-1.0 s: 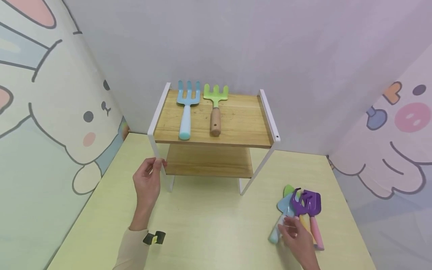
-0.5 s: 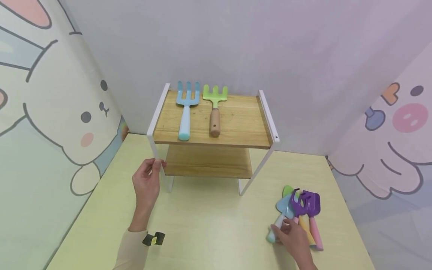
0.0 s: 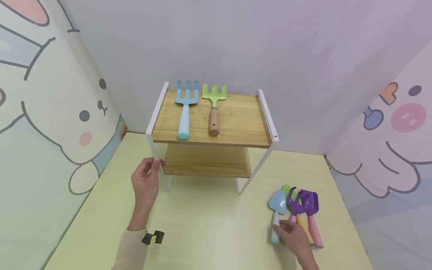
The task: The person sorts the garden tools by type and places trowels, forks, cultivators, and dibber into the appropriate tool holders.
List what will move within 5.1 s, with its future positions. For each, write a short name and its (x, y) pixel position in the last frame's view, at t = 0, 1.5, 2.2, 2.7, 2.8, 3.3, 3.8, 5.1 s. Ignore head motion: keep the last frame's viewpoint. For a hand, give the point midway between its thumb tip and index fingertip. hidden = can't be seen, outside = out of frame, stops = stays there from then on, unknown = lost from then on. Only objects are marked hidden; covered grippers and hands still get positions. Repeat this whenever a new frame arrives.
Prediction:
light blue trowel: (276, 214) (268, 218) (260, 218) (252, 213) (251, 212) (241, 203) (234, 193) (214, 165)
right hand: (278, 227) (271, 236) (263, 236) (256, 231) (254, 229) (245, 220) (236, 211) (213, 179)

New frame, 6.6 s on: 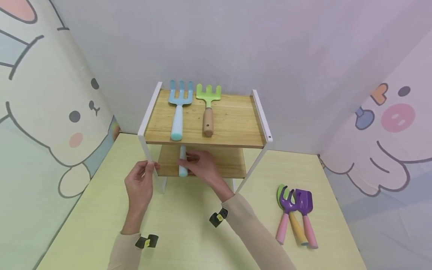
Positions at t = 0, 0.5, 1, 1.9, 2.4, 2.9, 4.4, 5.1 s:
right hand: (179, 159) (175, 157) (176, 148) (178, 153) (185, 157) (191, 161) (220, 183) (237, 192)

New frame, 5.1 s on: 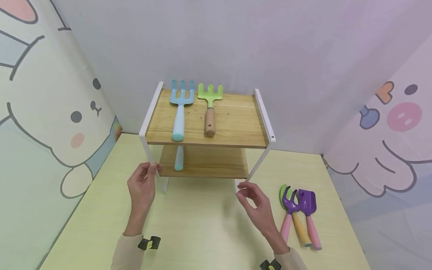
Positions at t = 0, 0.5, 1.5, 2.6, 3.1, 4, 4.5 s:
right hand: (240, 193) (253, 200) (281, 214) (291, 228) (288, 229) (289, 228) (288, 225)

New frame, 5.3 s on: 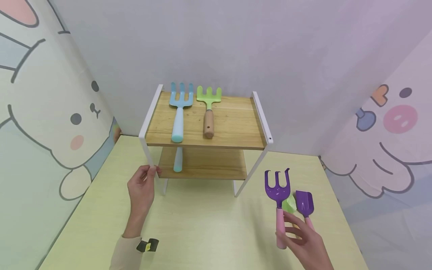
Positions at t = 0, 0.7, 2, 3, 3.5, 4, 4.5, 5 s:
purple cultivator with pink handle: (279, 207) (272, 205) (256, 173) (253, 141) (248, 130) (245, 124) (243, 119) (242, 114)
right hand: (280, 227) (276, 227) (263, 200) (260, 165) (254, 150) (247, 141) (244, 132) (242, 125)

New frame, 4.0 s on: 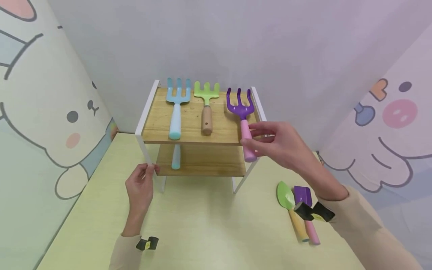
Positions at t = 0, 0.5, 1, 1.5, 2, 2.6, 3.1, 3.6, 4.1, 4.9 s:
purple cultivator with pink handle: (244, 120) (242, 115) (240, 110) stops
right hand: (246, 138) (243, 128) (241, 122) (243, 120) (252, 127) (254, 142) (255, 155) (254, 167) (254, 178) (260, 190)

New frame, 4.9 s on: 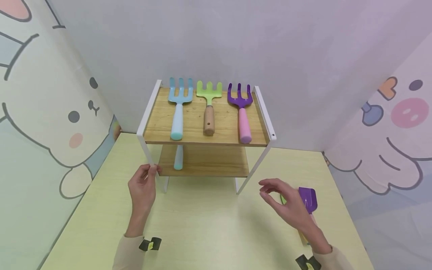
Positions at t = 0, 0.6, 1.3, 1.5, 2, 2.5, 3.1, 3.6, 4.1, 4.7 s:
green trowel with yellow handle: (283, 200) (283, 200) (283, 200) (283, 200) (283, 200) (294, 212) (293, 212) (291, 215) (287, 217) (280, 216)
right hand: (263, 192) (272, 200) (287, 209) (290, 212) (300, 218) (304, 226) (300, 227) (299, 228) (295, 230) (289, 232)

